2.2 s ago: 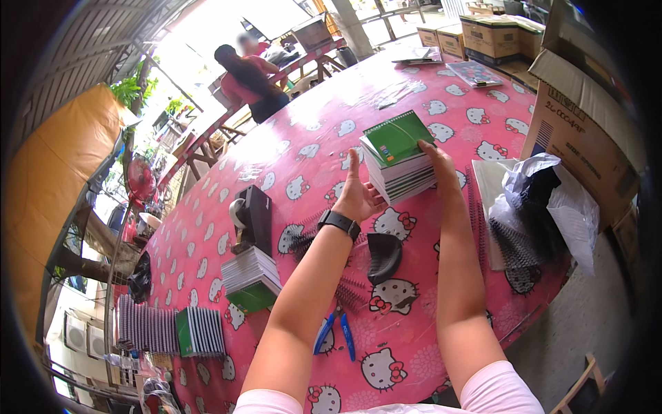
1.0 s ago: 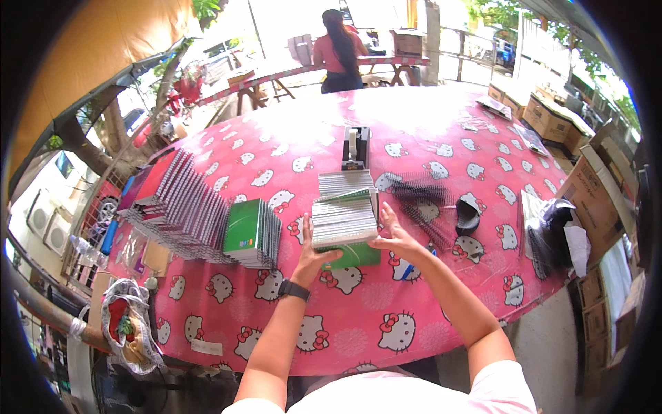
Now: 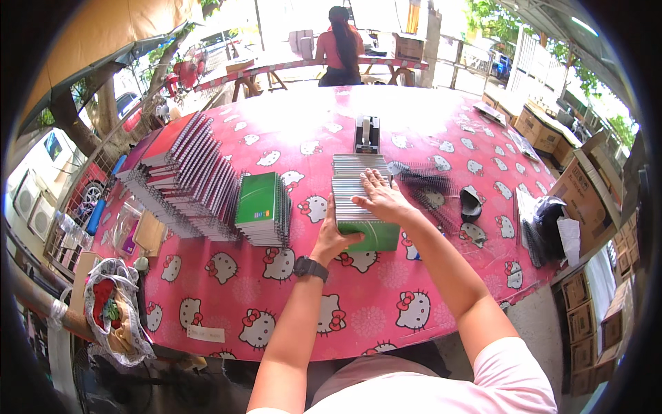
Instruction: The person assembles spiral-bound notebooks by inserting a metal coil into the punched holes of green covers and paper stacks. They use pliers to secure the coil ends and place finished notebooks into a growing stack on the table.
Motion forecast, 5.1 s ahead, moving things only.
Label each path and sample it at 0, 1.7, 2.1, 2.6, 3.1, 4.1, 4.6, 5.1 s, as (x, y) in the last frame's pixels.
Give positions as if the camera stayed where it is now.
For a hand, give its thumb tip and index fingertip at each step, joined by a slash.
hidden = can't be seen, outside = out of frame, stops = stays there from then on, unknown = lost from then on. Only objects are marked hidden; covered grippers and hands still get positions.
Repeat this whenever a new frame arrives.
green notebook: hidden (367, 255) (359, 255) (361, 253) (363, 253) (356, 259) (368, 286) (364, 281)
black spiral coil: hidden (433, 204) (435, 201) (412, 255) (412, 259) (414, 277) (425, 305) (403, 299)
black curved rubber pad: (471, 205) (471, 205) (471, 205) (471, 205) (471, 205) (471, 205) (408, 276) (403, 267)
left hand: (364, 238)/(334, 196) (372, 259)/(381, 250) (371, 261)/(378, 250) (376, 259)/(379, 250) (377, 262)/(380, 252) (390, 274)/(382, 264) (379, 298)/(374, 289) (368, 290)/(345, 250)
right hand: (350, 200)/(363, 175) (416, 212)/(422, 208) (430, 199)/(424, 193) (404, 259)/(400, 250) (405, 257)/(396, 241) (466, 213)/(473, 201) (417, 285)/(402, 279) (413, 281)/(396, 271)

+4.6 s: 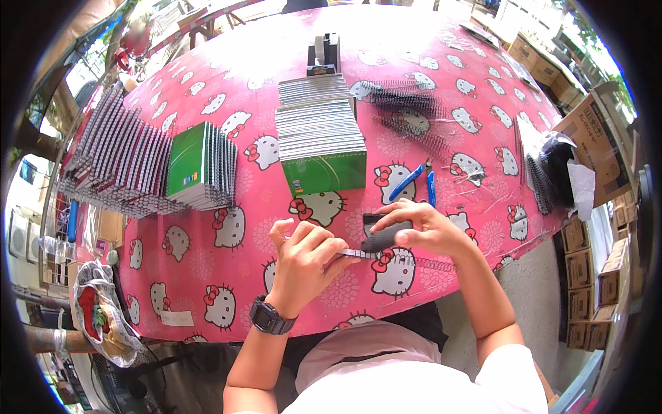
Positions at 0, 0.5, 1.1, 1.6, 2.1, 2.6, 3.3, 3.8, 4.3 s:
green notebook: (331, 249) (321, 248) (344, 247) (344, 249) (342, 244) (339, 244) (199, 173) (194, 150) (188, 157)
black spiral coil: (412, 261) (383, 257) (370, 242) (360, 241) (356, 222) (360, 229) (232, 153) (219, 152) (207, 150)
black curved rubber pad: (384, 234) (374, 225) (347, 216) (351, 213) (351, 210) (351, 206) (357, 227) (364, 229) (450, 185)
left hand: (351, 259)/(342, 249) (336, 251)/(296, 204) (335, 250)/(316, 236) (337, 252)/(319, 235) (343, 232)/(329, 223) (353, 236)/(343, 229) (201, 113)/(199, 111) (218, 157)/(202, 119) (309, 153)/(309, 135)
right hand: (397, 246)/(378, 234) (389, 245)/(368, 227) (362, 232)/(351, 217) (355, 233)/(346, 199) (336, 236)/(339, 213) (346, 245)/(361, 219) (354, 233)/(350, 191) (364, 239)/(355, 212) (416, 153)/(425, 140)

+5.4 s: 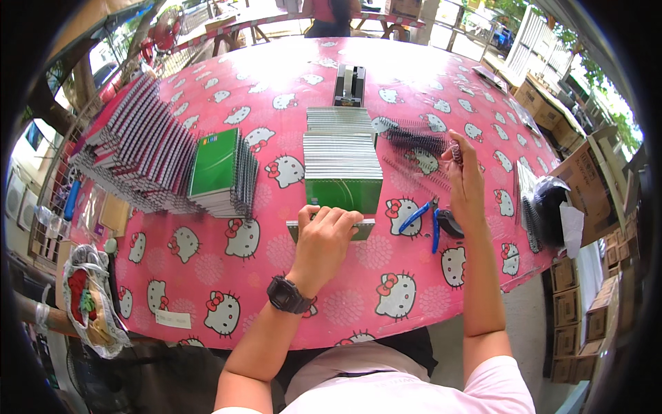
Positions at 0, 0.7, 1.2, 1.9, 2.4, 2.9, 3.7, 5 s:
green notebook: (331, 228) (327, 229) (330, 230) (331, 237) (345, 252) (346, 252) (353, 252) (371, 257)
black spiral coil: (456, 155) (394, 218) (389, 226) (404, 250) (414, 287) (394, 266) (378, 259) (382, 247)
black curved rubber pad: (449, 223) (449, 223) (449, 223) (450, 219) (392, 241) (386, 230) (369, 231) (417, 219)
left hand: (354, 228)/(359, 217) (356, 226)/(363, 215) (357, 230)/(364, 214) (372, 243)/(361, 236) (359, 264)/(350, 251) (364, 263)/(353, 222) (345, 253)/(326, 231) (362, 249)/(353, 239)
right hand: (443, 162)/(442, 139) (386, 224)/(378, 208) (381, 234)/(373, 214) (438, 228)/(459, 205) (396, 249)/(383, 246) (389, 242)/(378, 233) (375, 234)/(360, 228) (361, 251)/(373, 229)

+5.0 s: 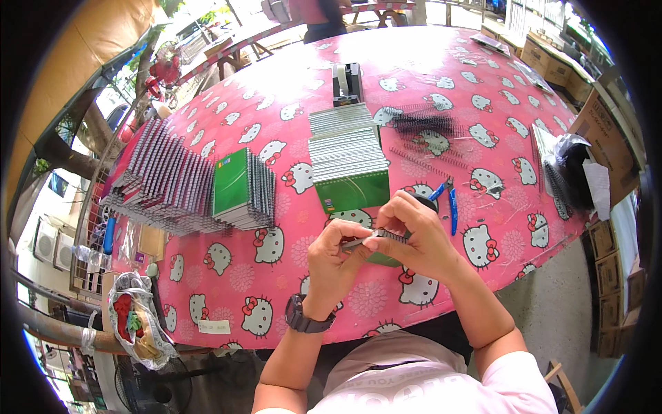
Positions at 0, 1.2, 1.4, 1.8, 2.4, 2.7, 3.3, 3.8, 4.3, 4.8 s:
green notebook: (376, 247) (261, 176) (226, 171) (238, 190) (229, 181) stops
green notebook: hidden hidden hidden hidden hidden (351, 186) (353, 220) (351, 222) (351, 228) (351, 229)
black spiral coil: (391, 236) (241, 158) (205, 175) (254, 200) (245, 175) (249, 172) (247, 177) stops
black spiral coil: hidden hidden hidden hidden hidden hidden hidden (417, 142) (411, 211) (411, 215)
black curved rubber pad: (422, 204) (422, 204) (410, 225) (466, 208) (486, 197) stops
left hand: (373, 241)/(364, 233) (238, 196)/(219, 188) (221, 190)/(208, 184) (212, 205)/(208, 195) (257, 196)/(236, 177) (249, 191)/(237, 178) (350, 224)/(367, 207) (360, 222)/(367, 210) (361, 227)/(367, 216) (362, 227)/(366, 219)
right hand: (370, 243)/(380, 220) (392, 218)/(399, 167) (402, 231)/(398, 198) (463, 186)/(461, 179) (392, 178)/(385, 158) (372, 176)/(367, 164) (384, 195)/(383, 182) (418, 155)/(410, 136) (409, 215)/(405, 205) (411, 223)/(403, 215)

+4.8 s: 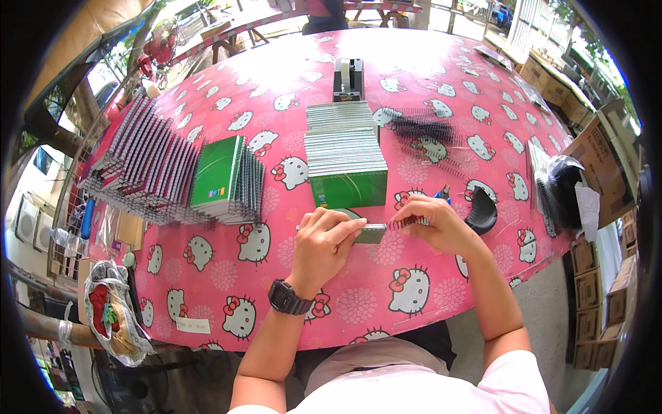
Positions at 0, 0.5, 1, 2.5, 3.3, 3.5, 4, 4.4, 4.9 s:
green notebook: (344, 232) (328, 237) (340, 237) (363, 245) (374, 252) (370, 252) (375, 262) (353, 270) (213, 172)
black spiral coil: (407, 223) (408, 239) (405, 262) (388, 250) (373, 235) (371, 236) (382, 245) (358, 246) (231, 168)
black curved rubber pad: (481, 211) (481, 211) (479, 203) (374, 226) hidden hidden hidden (348, 281) (342, 255)
left hand: (356, 231)/(361, 223) (384, 241)/(376, 234) (369, 247)/(357, 235) (357, 244)/(342, 223) (349, 236)/(345, 224) (345, 235)/(343, 225) (351, 243)/(346, 232) (352, 243)/(340, 233) (225, 126)/(221, 129)
right hand: (405, 230)/(399, 222) (428, 210)/(426, 186) (478, 224)/(473, 195) (383, 223)/(377, 222) (361, 241)/(358, 220) (360, 242)/(355, 220) (358, 251)/(367, 229) (350, 246)/(359, 232) (351, 278)/(343, 233)

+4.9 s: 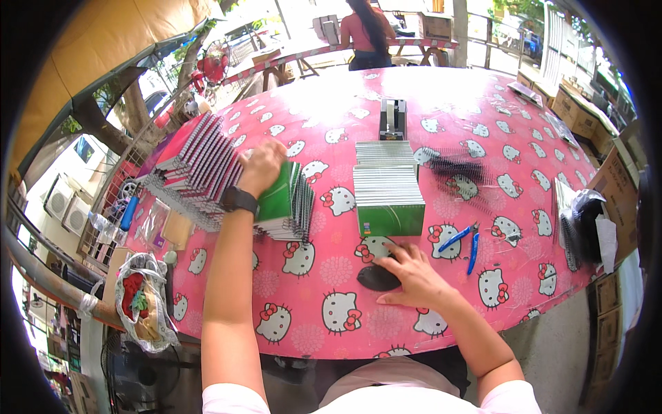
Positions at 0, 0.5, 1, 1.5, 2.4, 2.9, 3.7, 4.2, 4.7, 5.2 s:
green notebook: hidden hidden (392, 216) (358, 254) (377, 264) (379, 264) (369, 260) (359, 257) stops
black curved rubber pad: (379, 277) (415, 279) (415, 279) (409, 281) (447, 275) stops
blue-handled pliers: (464, 242) (464, 242) (464, 242) (464, 242) (464, 242) (464, 242) (466, 241) (499, 209) (489, 186) (484, 192)
left hand: (286, 153)/(281, 155) (339, 175)/(335, 151) (393, 205)/(393, 195) (371, 251)/(379, 238) (395, 266)/(409, 256) (397, 266)/(410, 259) (394, 237)/(401, 227) (457, 206)/(456, 196) stops
right hand: (384, 299)/(381, 258) (430, 289)/(427, 272) (461, 206)/(463, 200) (419, 271)/(421, 244) (459, 202)/(465, 200) (464, 202)/(465, 199) (468, 243)/(481, 233) (485, 209)/(480, 204) (480, 207)/(477, 201) (480, 194)/(477, 195)

